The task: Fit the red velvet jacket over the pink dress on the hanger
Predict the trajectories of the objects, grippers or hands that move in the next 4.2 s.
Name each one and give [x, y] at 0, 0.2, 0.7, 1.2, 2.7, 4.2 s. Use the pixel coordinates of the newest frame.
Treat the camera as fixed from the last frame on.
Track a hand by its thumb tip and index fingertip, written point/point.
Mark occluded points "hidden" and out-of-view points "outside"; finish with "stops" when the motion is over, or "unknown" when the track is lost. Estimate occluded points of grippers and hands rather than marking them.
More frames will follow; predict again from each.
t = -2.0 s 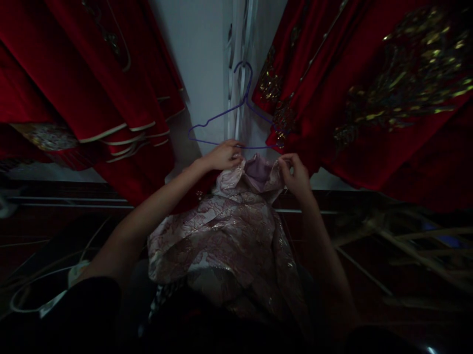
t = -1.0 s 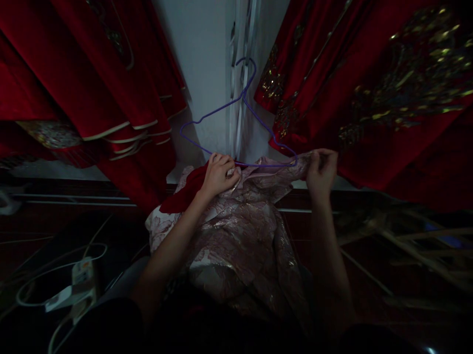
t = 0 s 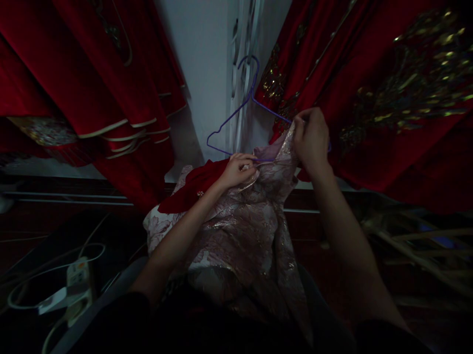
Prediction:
red velvet jacket: [192, 187] [192, 187] [192, 187] [192, 187] [178, 168] [197, 144]
left hand: [254, 168]/[252, 174] [252, 165]/[249, 172] [189, 144]/[190, 150] [188, 138]/[191, 142] [177, 129]/[181, 129] [207, 101]/[213, 112]
right hand: [298, 117]/[296, 116] [294, 121]/[291, 119] [295, 122]/[294, 120] [296, 122]/[294, 118] [289, 126]/[288, 123] [236, 138]/[237, 143]

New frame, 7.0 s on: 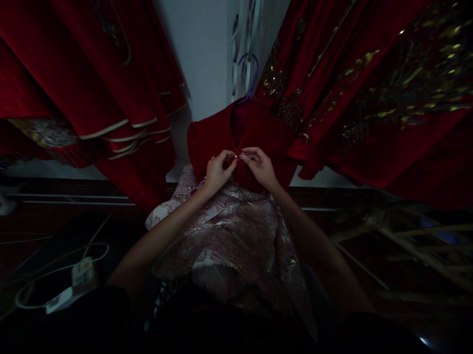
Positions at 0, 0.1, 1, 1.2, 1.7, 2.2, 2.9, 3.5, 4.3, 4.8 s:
red velvet jacket: [238, 143] [238, 142] [239, 141] [240, 137] [242, 134] [238, 134] [238, 134] [243, 143] stops
left hand: [236, 161]/[236, 158] [235, 162]/[237, 159] [238, 161]/[239, 162] [239, 157]/[239, 158] [244, 151]/[242, 153] [238, 153]/[236, 153] [240, 151]/[240, 153] [245, 158]/[240, 163] [266, 174]/[265, 180] [241, 163]/[234, 161]
right hand: [243, 157]/[242, 151] [243, 156]/[241, 152] [241, 157]/[242, 150] [242, 154]/[242, 147] [246, 145]/[246, 142] [241, 149]/[241, 142] [243, 147]/[245, 142] [268, 174]/[267, 175] [274, 171]/[274, 180] [276, 163]/[276, 179]

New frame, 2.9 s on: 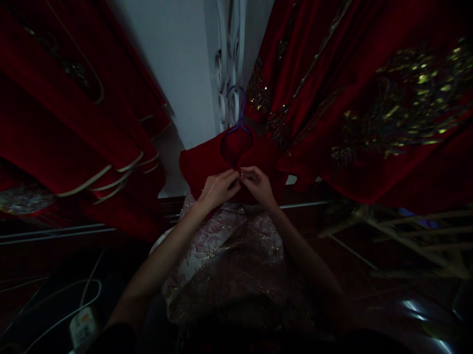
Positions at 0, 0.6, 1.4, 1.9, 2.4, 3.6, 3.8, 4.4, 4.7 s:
red velvet jacket: [233, 165] [238, 169] [241, 174] [239, 173] [237, 172] [234, 171] stops
left hand: [237, 183]/[238, 184] [243, 187]/[238, 191] [266, 205]/[265, 209] [240, 192]/[232, 189] [222, 191]/[224, 193] [211, 192]/[209, 188] [210, 192]/[208, 188] [219, 213]/[212, 207] [217, 212]/[211, 209]
right hand: [241, 179]/[241, 171] [266, 196]/[265, 196] [273, 200]/[274, 207] [276, 197]/[277, 211] [226, 203]/[229, 191] [216, 188]/[214, 183] [217, 188]/[214, 184] [242, 212]/[240, 207] [237, 216]/[238, 209]

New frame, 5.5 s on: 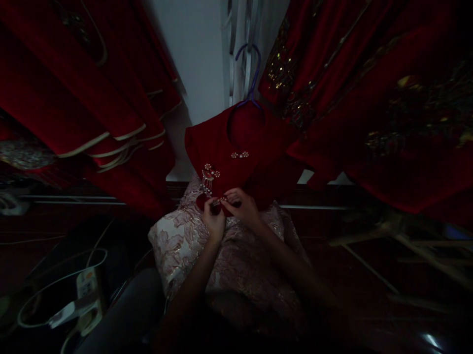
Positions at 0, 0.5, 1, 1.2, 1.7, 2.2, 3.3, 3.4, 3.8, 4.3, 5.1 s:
left hand: [222, 204]/[216, 199] [222, 202]/[220, 197] [223, 203]/[221, 198] [223, 203]/[222, 199] [225, 203]/[223, 199] [226, 203]/[226, 200] [227, 203]/[226, 199] [228, 203]/[226, 199] [228, 202]/[225, 200] [219, 198]/[221, 199] [213, 173]/[213, 170]
right hand: [224, 202]/[226, 196] [230, 201]/[227, 195] [229, 201]/[226, 196] [229, 201]/[226, 196] [231, 199]/[228, 194] [232, 199]/[228, 194] [238, 199]/[237, 198] [237, 199]/[235, 197] [236, 199]/[230, 197] stops

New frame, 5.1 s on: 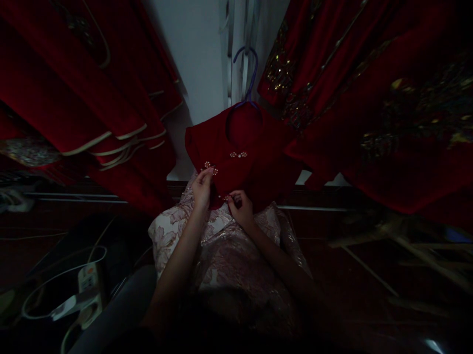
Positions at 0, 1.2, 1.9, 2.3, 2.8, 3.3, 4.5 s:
pink brocade dress: [226, 254] [226, 254] [226, 254] [226, 254] [226, 254] [233, 243] [235, 247]
red velvet jacket: [238, 157] [240, 161] [238, 160] [245, 136] [241, 153] [184, 185] [184, 185]
left hand: [211, 172]/[212, 169] [242, 158]/[241, 154] [216, 146]/[206, 122] [181, 137]/[182, 124] [184, 170]/[186, 172] [206, 134]/[204, 127] [250, 182]/[250, 179]
right hand: [230, 198]/[230, 196] [230, 199]/[231, 197] [229, 146]/[249, 136] [288, 138]/[286, 141] [304, 137]/[293, 143] [296, 137]/[293, 139] [315, 167]/[309, 168]

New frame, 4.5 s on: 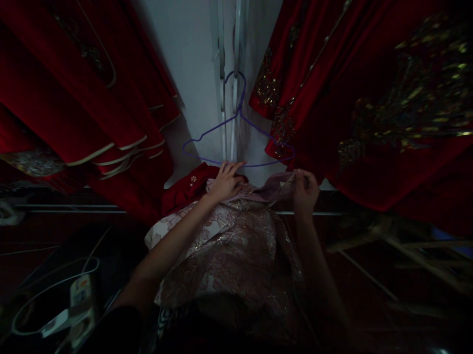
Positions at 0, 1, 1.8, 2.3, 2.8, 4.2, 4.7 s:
pink brocade dress: [228, 244] [215, 244] [210, 231] [207, 234] [205, 233] [213, 236] [193, 240]
red velvet jacket: [186, 189] [186, 189] [186, 189] [186, 189] [186, 189] hidden [197, 166]
left hand: [244, 186]/[243, 184] [242, 180]/[239, 178] [179, 151]/[182, 157] [177, 147]/[182, 151] [182, 139]/[187, 146] unknown
right hand: [300, 171]/[296, 172] [274, 141]/[272, 142] [280, 134]/[281, 133] [281, 134]/[283, 132] [279, 135]/[282, 134] [278, 136]/[283, 133] [275, 143]/[279, 134]

